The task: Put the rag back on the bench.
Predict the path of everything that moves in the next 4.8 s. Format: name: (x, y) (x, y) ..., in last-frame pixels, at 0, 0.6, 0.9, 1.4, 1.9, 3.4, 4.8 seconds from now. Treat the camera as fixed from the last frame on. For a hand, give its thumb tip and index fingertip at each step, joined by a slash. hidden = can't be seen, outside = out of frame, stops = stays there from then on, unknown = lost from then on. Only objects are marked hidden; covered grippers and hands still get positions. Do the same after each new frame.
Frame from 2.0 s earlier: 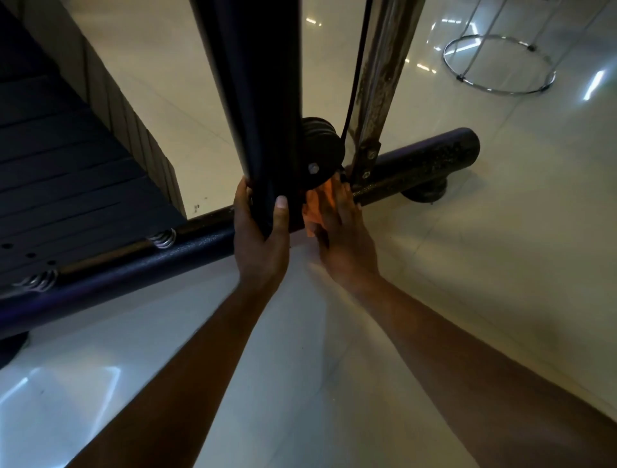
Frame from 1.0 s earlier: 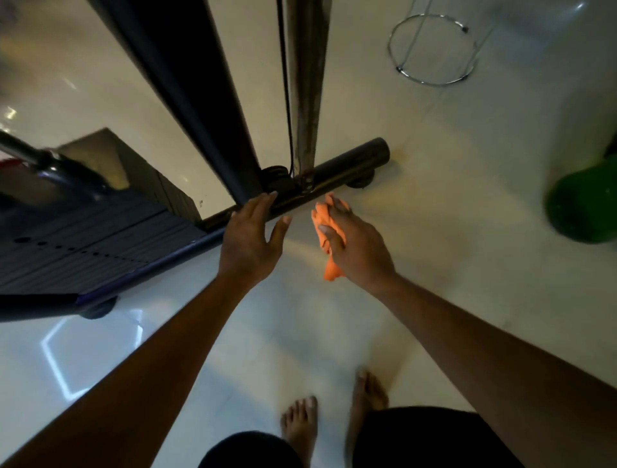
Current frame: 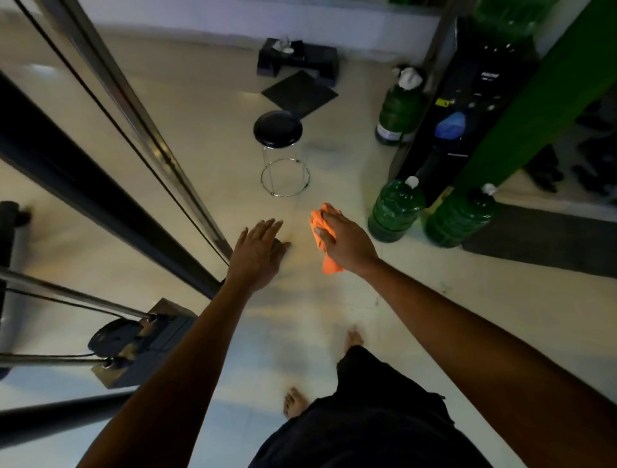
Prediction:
orange rag: (324, 234) (378, 154) (359, 121) (304, 70) (296, 43) (202, 34) outside
left hand: (287, 243)/(278, 221) (339, 153)/(326, 139) (324, 121)/(313, 110) (282, 70)/(275, 62) (276, 34)/(274, 28) (210, 21)/(217, 25) outside
right hand: (319, 229)/(319, 212) (377, 147)/(377, 135) (357, 112)/(356, 102) (301, 62)/(299, 57) (293, 33)/(298, 35) (203, 36)/(207, 42) outside

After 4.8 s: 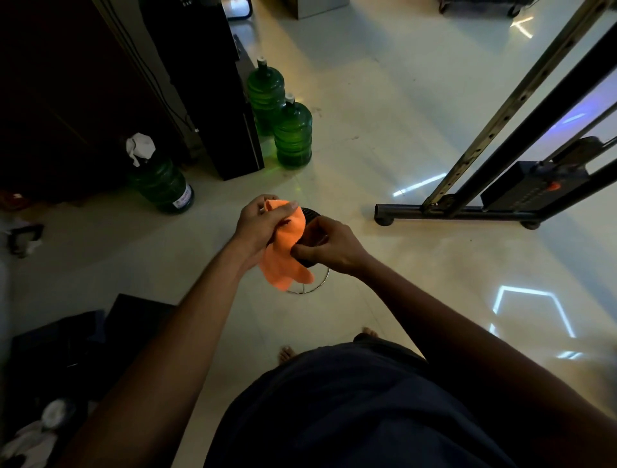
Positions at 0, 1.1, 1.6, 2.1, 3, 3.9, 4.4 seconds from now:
orange rag: (284, 247) (307, 231) (304, 243) (310, 243) (315, 254) (349, 233) (327, 241)
left hand: (297, 203)/(284, 204) (267, 184)/(261, 189) (271, 217)/(266, 230) (276, 230)/(270, 242) (302, 236)/(311, 225) (324, 231)/(318, 229) (305, 220)/(309, 219)
right hand: (293, 250)/(307, 234) (354, 215)/(356, 218) (345, 207)/(348, 216) (342, 221)/(353, 230) (316, 228)/(315, 227) (365, 213)/(359, 209) (367, 225)/(366, 224)

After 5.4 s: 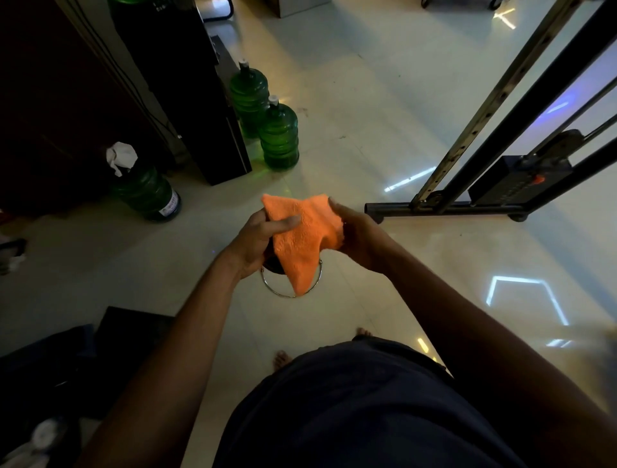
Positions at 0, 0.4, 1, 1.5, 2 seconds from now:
orange rag: (302, 234) (296, 243) (295, 245) (294, 247) (299, 248)
left hand: (301, 219)/(300, 212) (287, 224)/(266, 217) (271, 243)/(265, 224) (265, 231)/(270, 235) (279, 245)/(280, 239)
right hand: (331, 200)/(316, 215) (327, 214)/(331, 223) (324, 235)/(325, 218) (327, 227)/(327, 235) (313, 229)/(320, 226)

